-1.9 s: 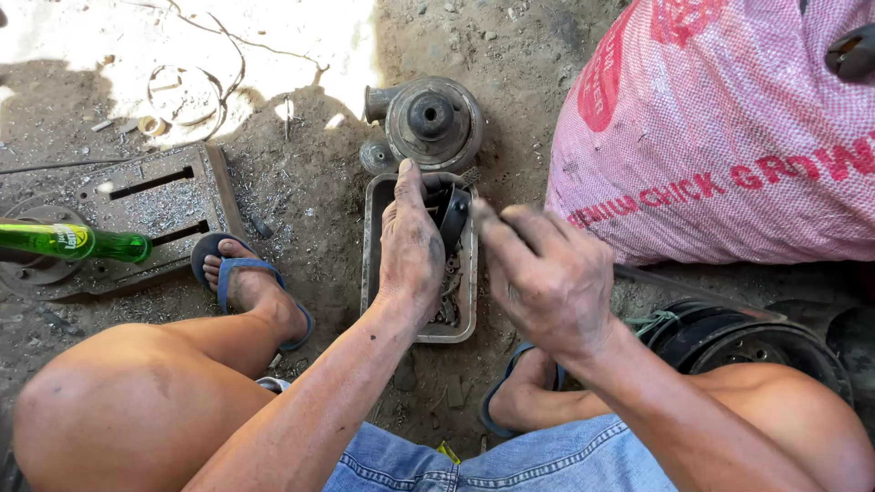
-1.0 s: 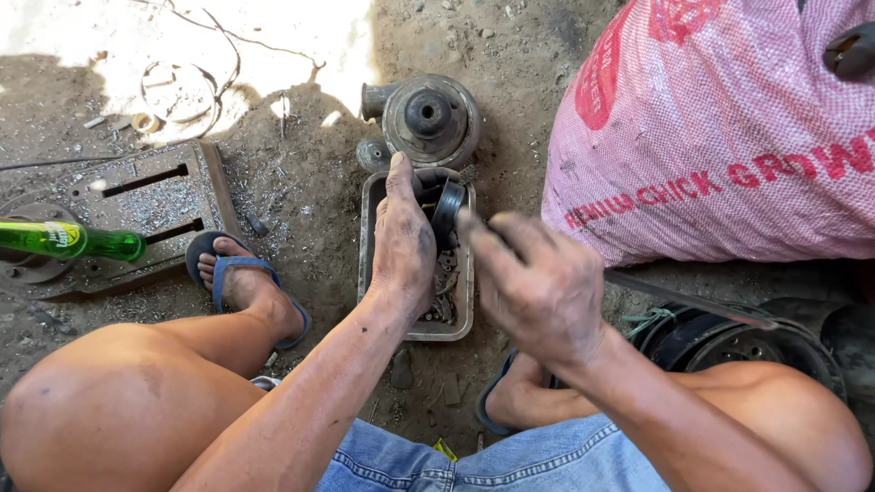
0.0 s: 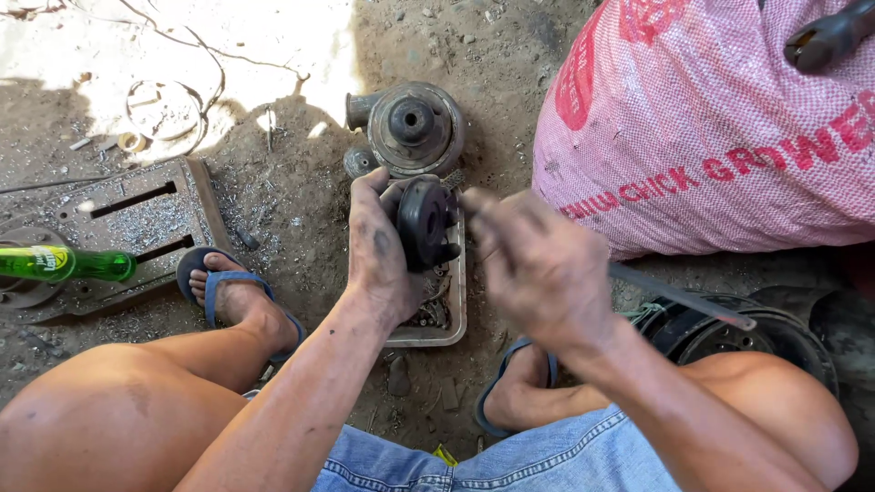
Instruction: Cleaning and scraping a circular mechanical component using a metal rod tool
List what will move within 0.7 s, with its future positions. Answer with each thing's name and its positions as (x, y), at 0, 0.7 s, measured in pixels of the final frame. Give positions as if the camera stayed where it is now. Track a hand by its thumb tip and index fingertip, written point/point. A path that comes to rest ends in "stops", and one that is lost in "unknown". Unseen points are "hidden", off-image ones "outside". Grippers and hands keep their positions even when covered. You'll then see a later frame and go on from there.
left hand: (377, 169)/(427, 182) (419, 176)/(458, 170)

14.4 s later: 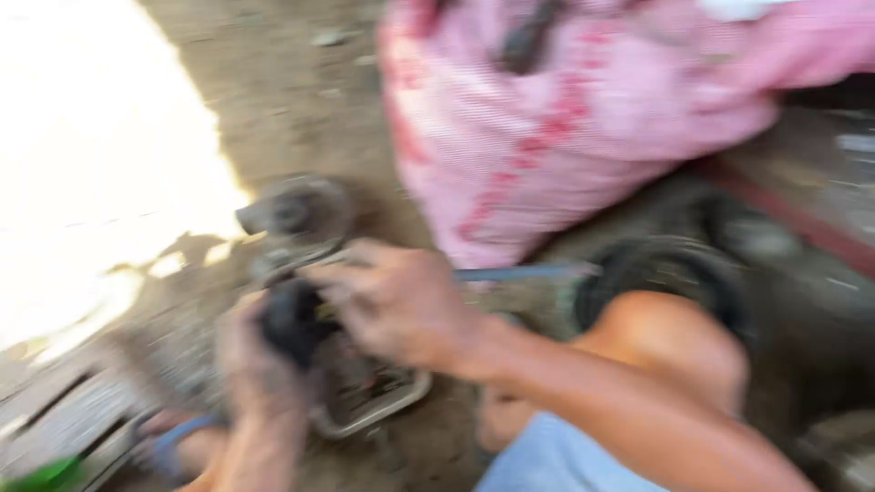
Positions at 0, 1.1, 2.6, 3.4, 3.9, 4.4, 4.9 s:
black round rubber component: (291, 320) (236, 344) (238, 347) (238, 349) (234, 347) stops
long metal hacksaw blade: (468, 275) (408, 320) (399, 325) (399, 321) (396, 315) (399, 323) (399, 326)
left hand: (270, 304)/(282, 277) (189, 337)/(218, 296) (190, 337)/(222, 301) stops
right hand: (321, 298)/(292, 273) (275, 352)/(224, 333) (269, 352)/(219, 336) (270, 350)/(223, 336) (268, 352)/(219, 338) (268, 359)/(222, 346) (268, 367)/(217, 352)

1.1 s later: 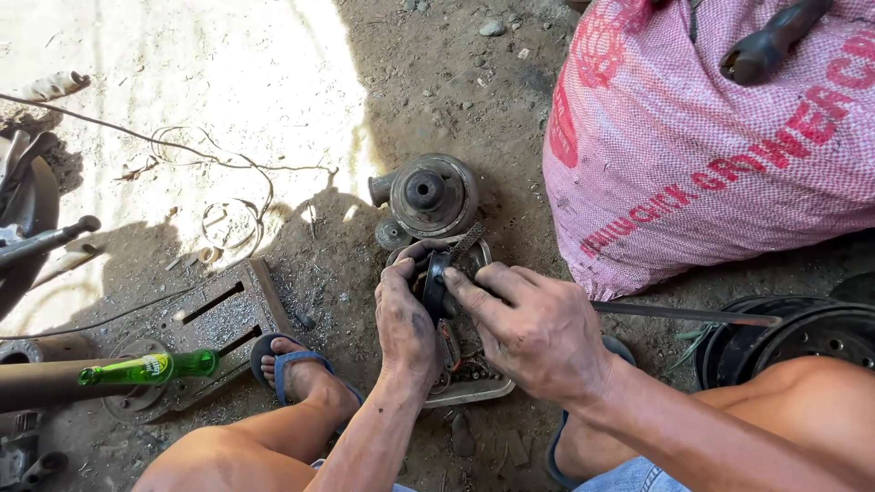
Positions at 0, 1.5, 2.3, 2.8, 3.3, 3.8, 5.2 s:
right hand: (477, 298)/(446, 268) (471, 297)/(441, 269) (472, 295)/(443, 270) (471, 296)/(440, 271) (469, 302)/(440, 278) (468, 308)/(436, 282) (468, 299)/(440, 275)

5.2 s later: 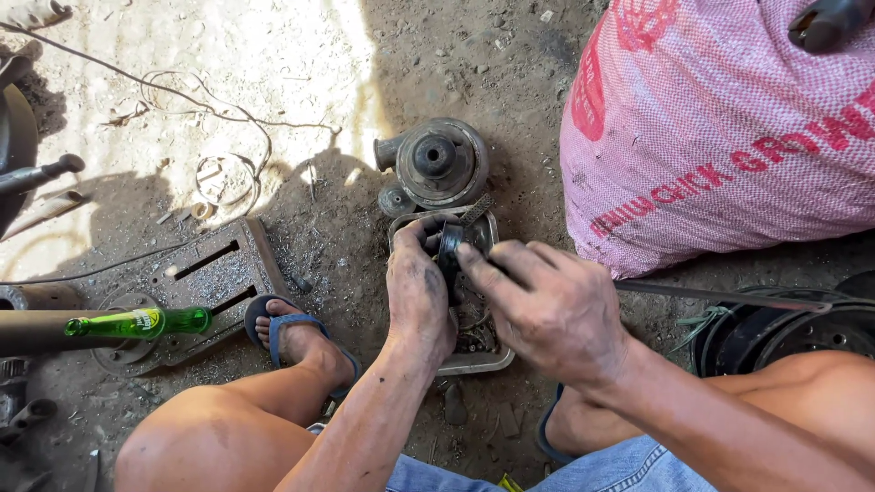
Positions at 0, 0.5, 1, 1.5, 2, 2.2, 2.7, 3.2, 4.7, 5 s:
long metal hacksaw blade: (643, 287) (638, 285) (638, 277) (644, 273) (641, 283) (642, 282) (640, 281) (642, 283) (647, 252) (647, 258)
left hand: (425, 234)/(448, 215) (421, 234)/(448, 213) (420, 227)/(451, 211) (420, 225)/(451, 212) (418, 229)/(452, 210) (420, 229)/(455, 212) (421, 228)/(455, 210) (417, 225)/(455, 210) (405, 217)/(452, 209) (404, 219)/(450, 209)
right hand: (488, 271)/(461, 243) (496, 277)/(462, 246) (493, 254)/(470, 232) (502, 257)/(473, 228) (501, 259)/(471, 231) (500, 259)/(474, 234) (499, 258)/(474, 227) (500, 256)/(473, 227) (500, 259)/(467, 234) (493, 267)/(464, 239)

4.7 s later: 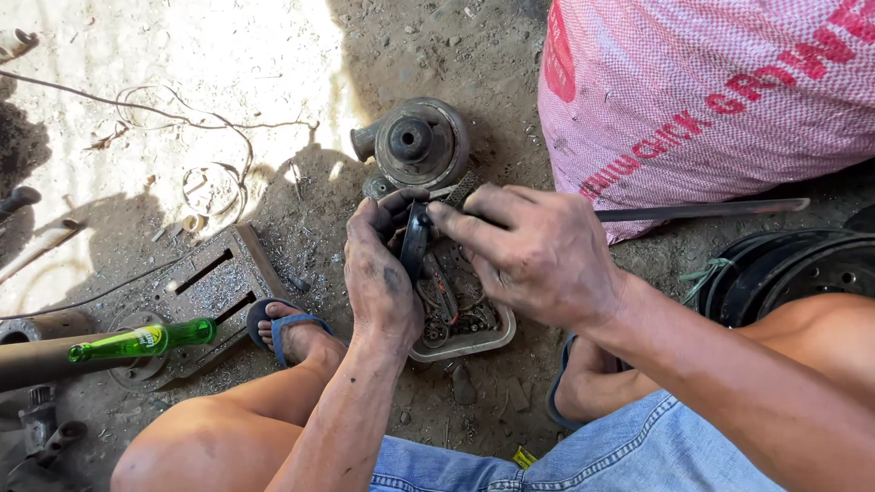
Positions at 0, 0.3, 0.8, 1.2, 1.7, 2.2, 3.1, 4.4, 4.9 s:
black round rubber component: (413, 241) (412, 240) (416, 237) (416, 238) (415, 236) (422, 240) (409, 233) (182, 230) (196, 225)
long metal hacksaw blade: (618, 215) (619, 220) (619, 234) (619, 226) (626, 248) (639, 241) (627, 244) (605, 238) (647, 287)
left hand: (371, 207)/(419, 193) (371, 209)/(417, 193) (365, 208)/(415, 194) (390, 210)/(423, 183) (383, 219)/(420, 196) (386, 224)/(421, 197) (385, 225)/(402, 199) (166, 215)/(204, 182) (237, 219)/(263, 196)
right hand: (469, 240)/(430, 218) (463, 248)/(427, 223) (450, 263)/(418, 243) (471, 216)/(446, 198) (460, 253)/(427, 221) (462, 245)/(433, 212) (444, 263)/(418, 237) (521, 255)/(521, 254) (526, 266)/(538, 256)

